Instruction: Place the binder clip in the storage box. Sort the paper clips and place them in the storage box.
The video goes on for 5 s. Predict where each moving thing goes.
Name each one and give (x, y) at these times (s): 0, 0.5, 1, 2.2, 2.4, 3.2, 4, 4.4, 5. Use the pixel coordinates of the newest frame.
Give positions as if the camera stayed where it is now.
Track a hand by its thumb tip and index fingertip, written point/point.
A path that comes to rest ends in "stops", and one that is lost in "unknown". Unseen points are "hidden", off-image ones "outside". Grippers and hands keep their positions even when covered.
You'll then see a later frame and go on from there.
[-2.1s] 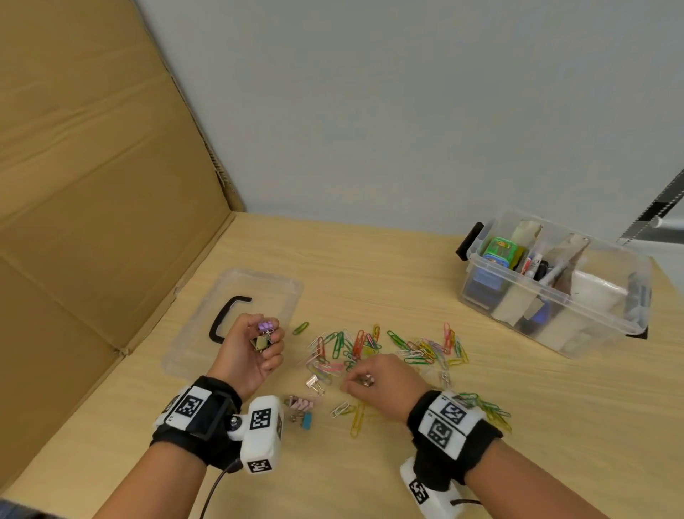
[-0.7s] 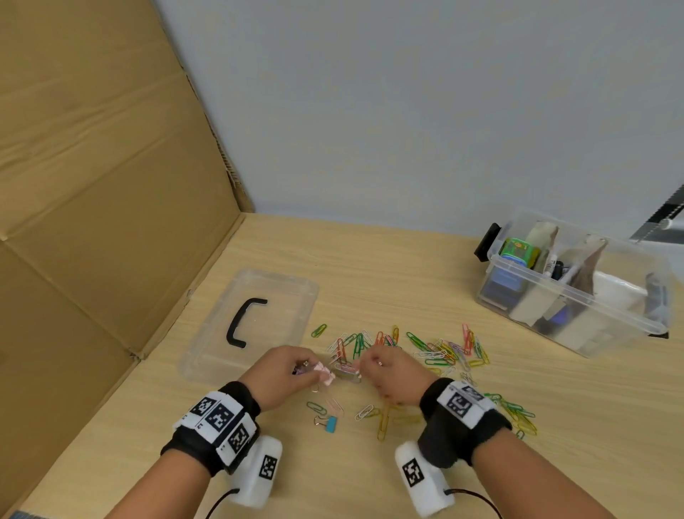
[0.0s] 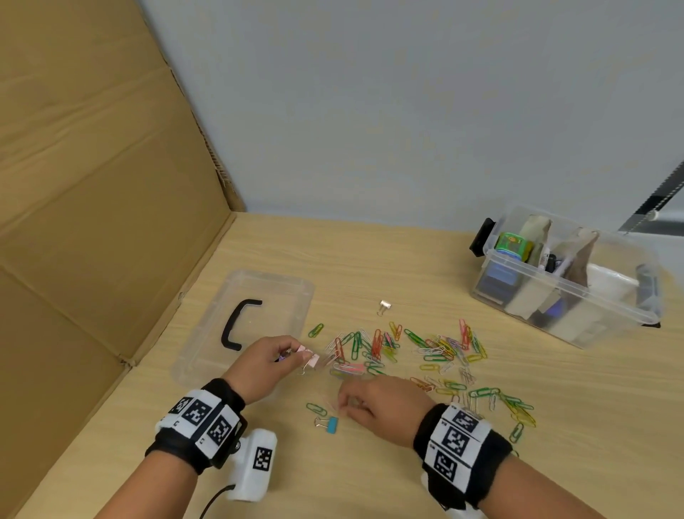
bunch of small binder clips: (283, 355) (284, 352) (296, 342) (441, 323) (474, 322) (561, 292) hidden hidden hidden
pink binder clip: (309, 357) (312, 352) (322, 342) (467, 321) (500, 321) (589, 288) hidden hidden hidden
teal binder clip: (330, 425) (360, 367) hidden hidden hidden hidden hidden hidden hidden
white binder clip: (385, 306) (385, 306) (383, 306) (631, 263) hidden hidden hidden hidden hidden
left hand: (309, 353)/(310, 362) (311, 348)/(314, 357) (322, 337)/(322, 347) (464, 315)/(463, 329) (499, 315)/(498, 328) (595, 286)/(589, 296) (599, 270)/(585, 267) (618, 245)/(629, 236) (362, 327)/(366, 307)
right hand: (343, 406)/(345, 403) (358, 359)/(349, 375) (391, 310)/(376, 296) (620, 265)/(623, 266) (625, 250)/(631, 247) (643, 277)/(651, 254) (653, 280)/(662, 249) (651, 281)/(657, 255) (499, 360)/(501, 344)

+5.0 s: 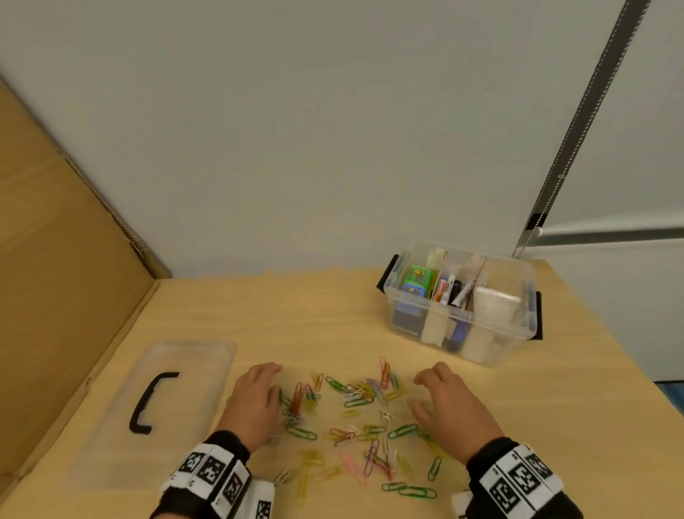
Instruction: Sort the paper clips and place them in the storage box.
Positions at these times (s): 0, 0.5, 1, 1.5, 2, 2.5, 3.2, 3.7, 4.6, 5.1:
pile of colored paper clips: (353, 423) (319, 423) (321, 425) (325, 432) (327, 433) (322, 427) (328, 438) (361, 421) stops
bunch of mixed paper clips: hidden hidden hidden hidden hidden hidden (357, 391) (458, 301) hidden hidden
bunch of red and green paper clips: hidden hidden hidden hidden hidden hidden (318, 401) (324, 371) (336, 382) (522, 299)
left hand: (275, 385)/(281, 362) (274, 420)/(280, 388) (235, 493)/(234, 456) (291, 410)/(290, 403) (304, 409)/(312, 391) (325, 442)/(331, 386) (324, 398)/(333, 386) (333, 370)/(336, 358) (351, 388)/(356, 374) (516, 299)/(505, 307)
right hand: (405, 397)/(409, 379) (357, 457)/(385, 424) outside/(412, 465) (382, 405)/(383, 402) (366, 407)/(352, 375) (336, 420)/(340, 386) (367, 394)/(362, 384) (471, 309)/(466, 295) (526, 283)/(515, 281) (529, 311)/(532, 283)

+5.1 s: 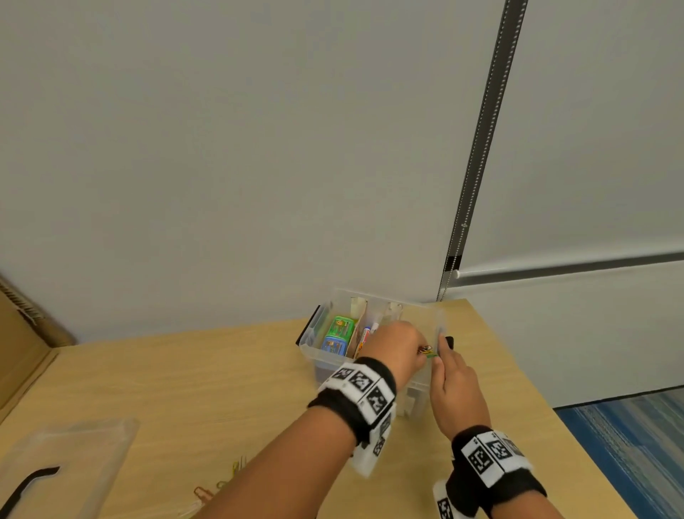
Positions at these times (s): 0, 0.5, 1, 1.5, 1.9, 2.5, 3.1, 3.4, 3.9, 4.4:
pile of colored paper clips: (219, 484) (219, 484) (219, 484) outside outside outside outside outside hidden hidden
bunch of pink paper clips: hidden hidden hidden hidden (218, 513) (216, 475) (222, 468) (217, 464) (325, 399) hidden
bunch of yellow and green paper clips: hidden hidden hidden hidden (263, 508) (306, 448) (408, 338) hidden hidden hidden
left hand: (420, 350)/(412, 359) (419, 343)/(431, 348) (234, 440)/(248, 434) outside/(232, 478) (215, 518)/(230, 490) (225, 478)/(232, 455) (232, 472)/(238, 449) (226, 471)/(231, 448) (336, 410)/(341, 390) (410, 361)/(406, 360)
right hand: (436, 360)/(439, 330) (438, 359)/(439, 330) (358, 424)/(361, 400) outside/(264, 467) (270, 507)/(259, 490) (299, 452)/(295, 449) (408, 344)/(404, 343) (402, 357)/(396, 354) (429, 389)/(425, 363) (433, 392)/(429, 358)

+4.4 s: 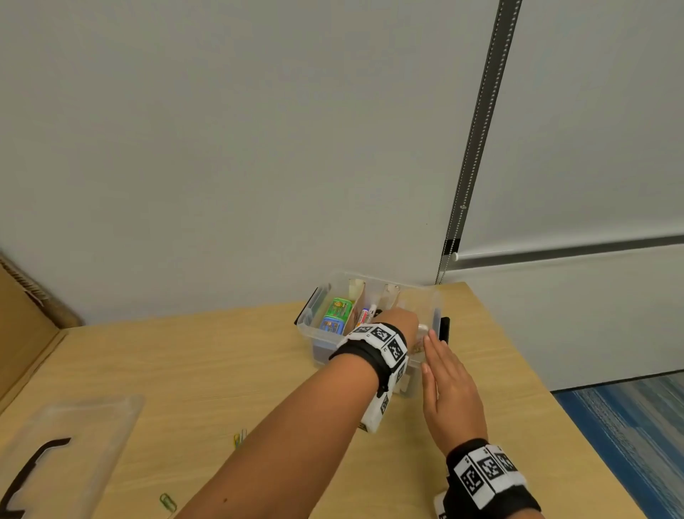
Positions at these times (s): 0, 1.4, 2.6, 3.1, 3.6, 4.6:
pile of colored paper clips: hidden (252, 470) (258, 486) stops
small bunch of green paper clips: hidden (230, 475) (230, 402) (234, 410) (340, 360) hidden
small bunch of mixed paper clips: hidden (252, 474) (382, 335) hidden hidden hidden
left hand: (406, 340)/(402, 339) (232, 487)/(258, 446) (241, 406)/(244, 398) (245, 417)/(248, 410) (346, 368)/(352, 357) (283, 397)/(299, 384)
right hand: (426, 369)/(424, 337) (250, 479)/(258, 453) (388, 337)/(383, 323) (401, 336)/(405, 325) (425, 371)/(427, 339) (406, 379)/(423, 343)

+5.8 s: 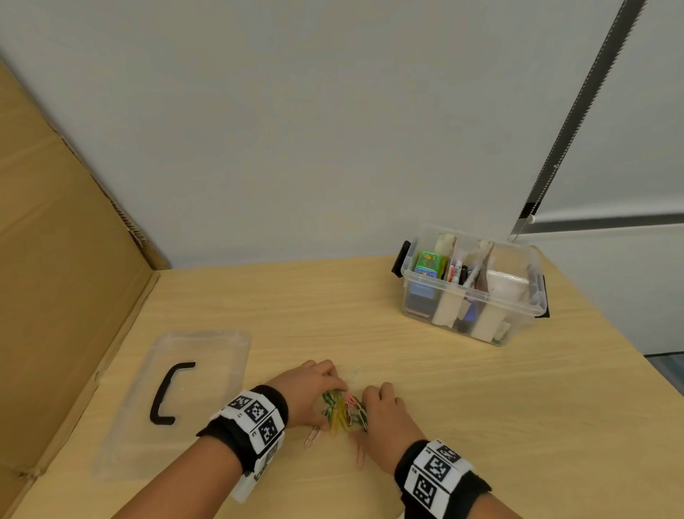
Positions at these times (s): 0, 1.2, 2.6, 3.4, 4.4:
small bunch of pink and yellow paper clips: hidden hidden (382, 353) (520, 272) hidden
left hand: (332, 425)/(351, 383) (329, 399)/(329, 392) (381, 364)/(394, 357) (524, 274)/(520, 273) (374, 330)/(382, 325)
right hand: (351, 427)/(361, 396) (372, 397)/(358, 385) (505, 289)/(500, 283) (541, 303)/(530, 280) (503, 320)/(506, 293)

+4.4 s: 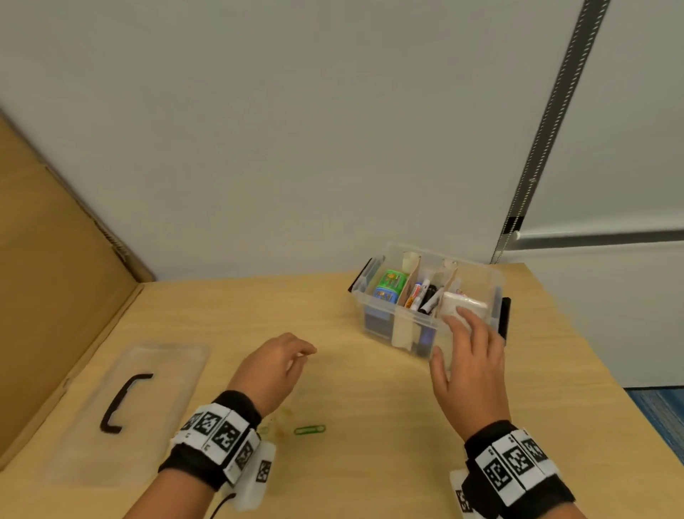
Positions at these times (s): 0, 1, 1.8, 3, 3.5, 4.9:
pile of colored paper clips: (291, 426) (291, 426) (270, 424) hidden hidden hidden
left hand: (305, 354)/(319, 349) (241, 439)/(248, 433) (262, 426)/(262, 416) (270, 412)/(261, 411) (263, 416)/(265, 415) (335, 394)/(330, 403)
right hand: (437, 349)/(446, 320) (316, 428)/(302, 423) (286, 416)/(288, 425) (300, 397)/(295, 411) (302, 389)/(303, 385) (450, 306)/(455, 310)

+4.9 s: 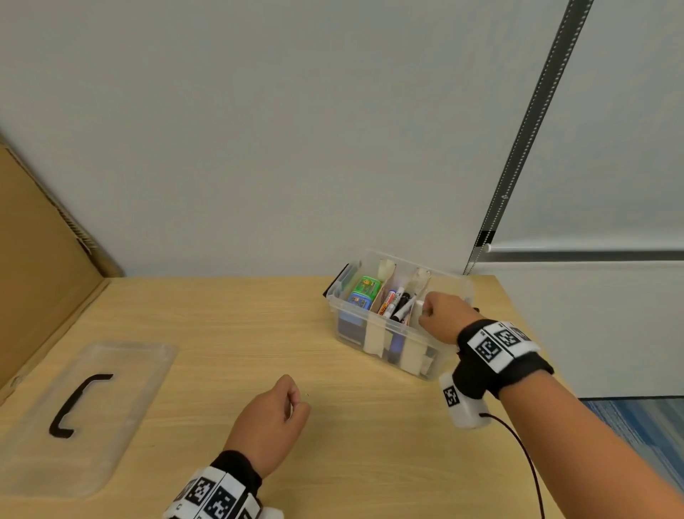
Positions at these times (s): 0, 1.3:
left hand: (305, 398)/(299, 406) (430, 335)/(421, 334)
right hand: (423, 313)/(427, 317) (459, 330)/(461, 301)

